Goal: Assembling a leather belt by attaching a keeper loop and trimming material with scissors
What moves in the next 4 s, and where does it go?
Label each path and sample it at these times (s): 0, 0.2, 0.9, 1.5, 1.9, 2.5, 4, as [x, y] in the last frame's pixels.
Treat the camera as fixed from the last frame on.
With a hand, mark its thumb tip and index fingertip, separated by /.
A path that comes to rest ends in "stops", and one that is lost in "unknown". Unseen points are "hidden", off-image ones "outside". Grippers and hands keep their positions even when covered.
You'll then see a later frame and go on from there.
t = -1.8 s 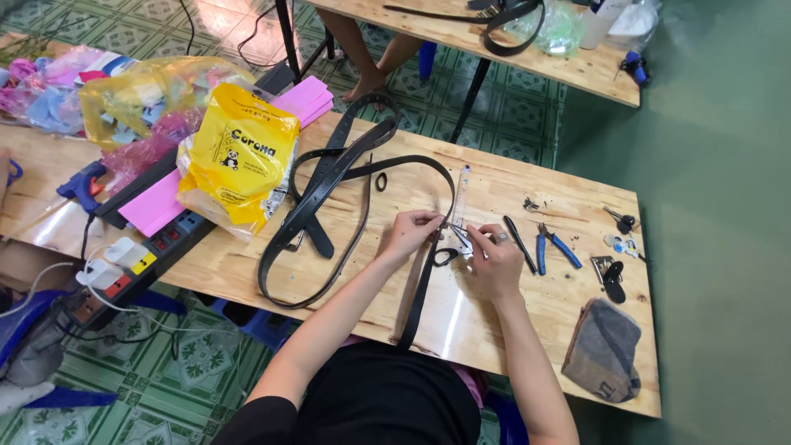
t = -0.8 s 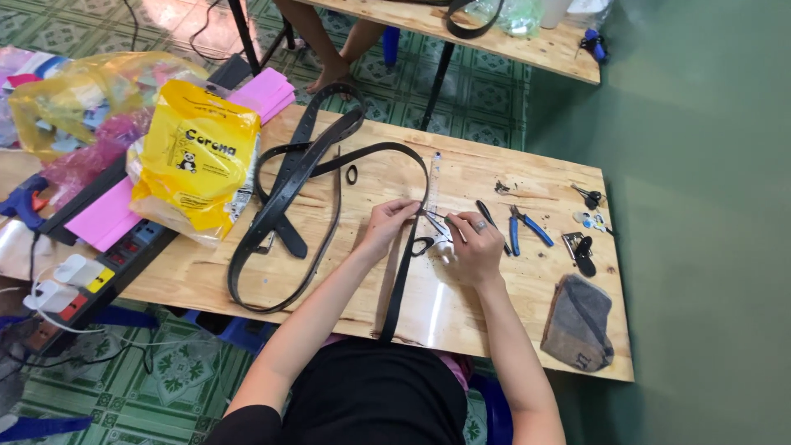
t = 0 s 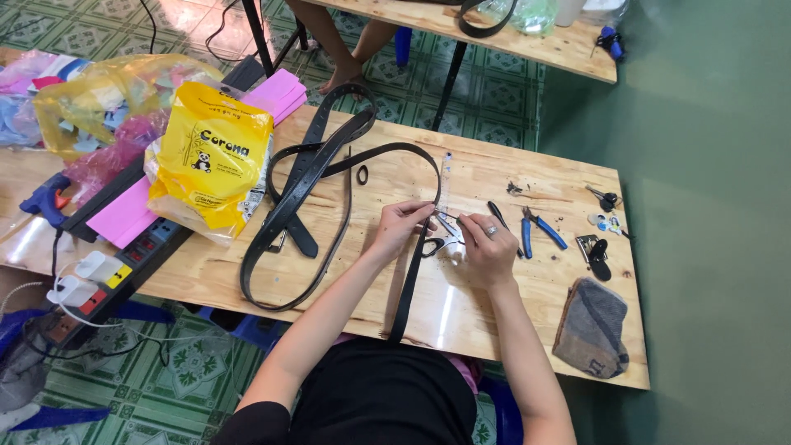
right hand: [460, 220]/[460, 219] [455, 223]/[456, 219] [443, 226]/[449, 218] [445, 227]/[438, 227] [442, 230]/[444, 225] [450, 227]/[439, 228] [442, 225]/[436, 221]

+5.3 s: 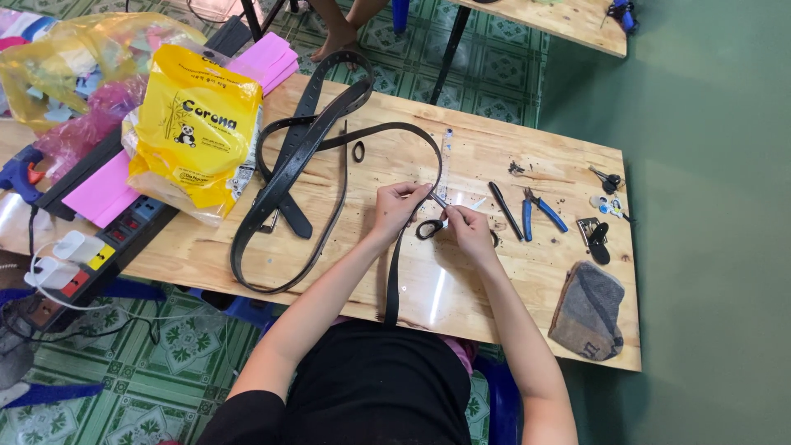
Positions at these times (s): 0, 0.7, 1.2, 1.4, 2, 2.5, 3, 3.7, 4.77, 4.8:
right hand: [450, 207]/[440, 219] [449, 208]/[445, 223] [439, 210]/[436, 213] [440, 215]/[446, 215] [448, 208]/[448, 204] [443, 211]/[443, 218] [445, 211]/[446, 206] stops

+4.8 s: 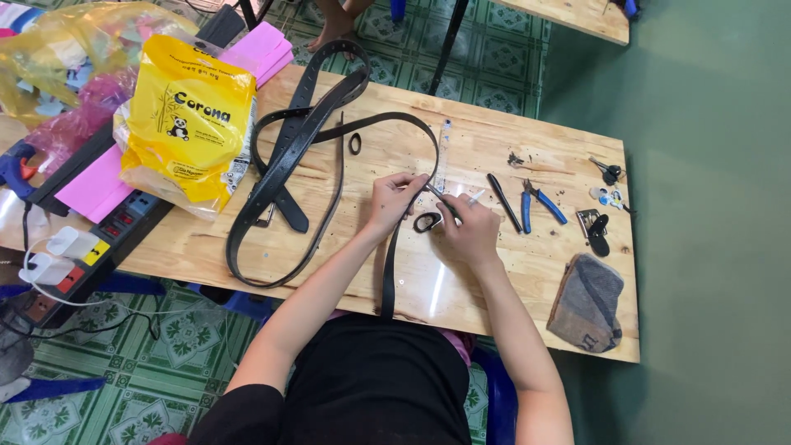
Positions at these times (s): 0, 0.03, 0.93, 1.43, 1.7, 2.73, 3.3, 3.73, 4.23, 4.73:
black leather belt strap: [423, 187] [422, 186] [427, 189] [423, 189] [419, 189] [424, 187] [423, 186] [426, 189] [437, 199] [440, 200]
left hand: [426, 176]/[426, 180] [426, 175]/[426, 180] [427, 178]/[431, 185] [422, 181]/[425, 189] [420, 179]/[423, 187] [422, 180]/[424, 183] [420, 179]/[420, 183] [424, 183]/[426, 186] [433, 191]/[434, 194] [436, 193]/[437, 191]
right hand: [437, 204]/[440, 199] [438, 203]/[441, 199] [452, 198]/[443, 196] [441, 202]/[449, 196] [435, 205]/[443, 199] [439, 203]/[430, 209] [434, 204]/[437, 200] [432, 206]/[438, 196] [435, 205]/[441, 203] [440, 206]/[444, 206]

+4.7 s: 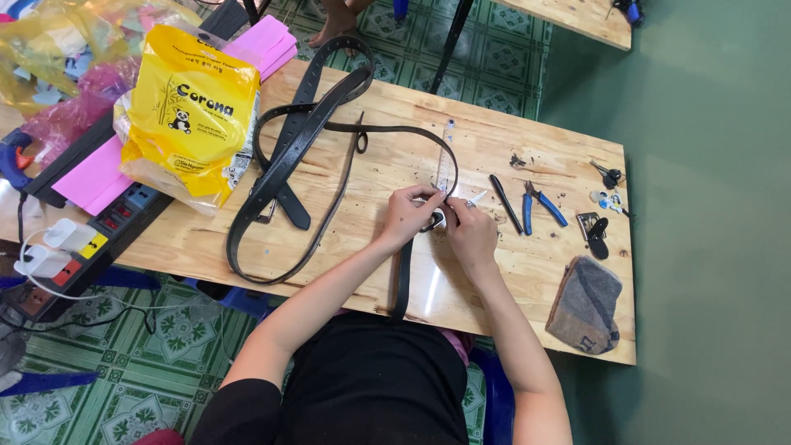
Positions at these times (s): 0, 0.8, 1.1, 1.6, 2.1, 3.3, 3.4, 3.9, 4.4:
black leather belt strap: [445, 200] [445, 203] [437, 199] [428, 191] [421, 186] [408, 184] [412, 188] [428, 182] [425, 181]
green-handled metal tool: [455, 215] [459, 233] [452, 235] [442, 212] [435, 204] [475, 202] [476, 204] [468, 210] [466, 210]
left hand: [441, 193]/[443, 192] [449, 193]/[451, 195] [445, 193]/[445, 211] [440, 186]/[431, 203] [423, 185]/[425, 194] [414, 181]/[417, 172] [420, 180]/[417, 169] [432, 178]/[436, 165] [429, 182]/[429, 171]
right hand: [446, 206]/[449, 207] [446, 209]/[445, 220] [436, 210]/[432, 230] [437, 215]/[441, 220] [424, 203]/[430, 216] [473, 208]/[480, 207] [474, 207]/[480, 207] [462, 204]/[464, 206] [460, 205]/[465, 206]

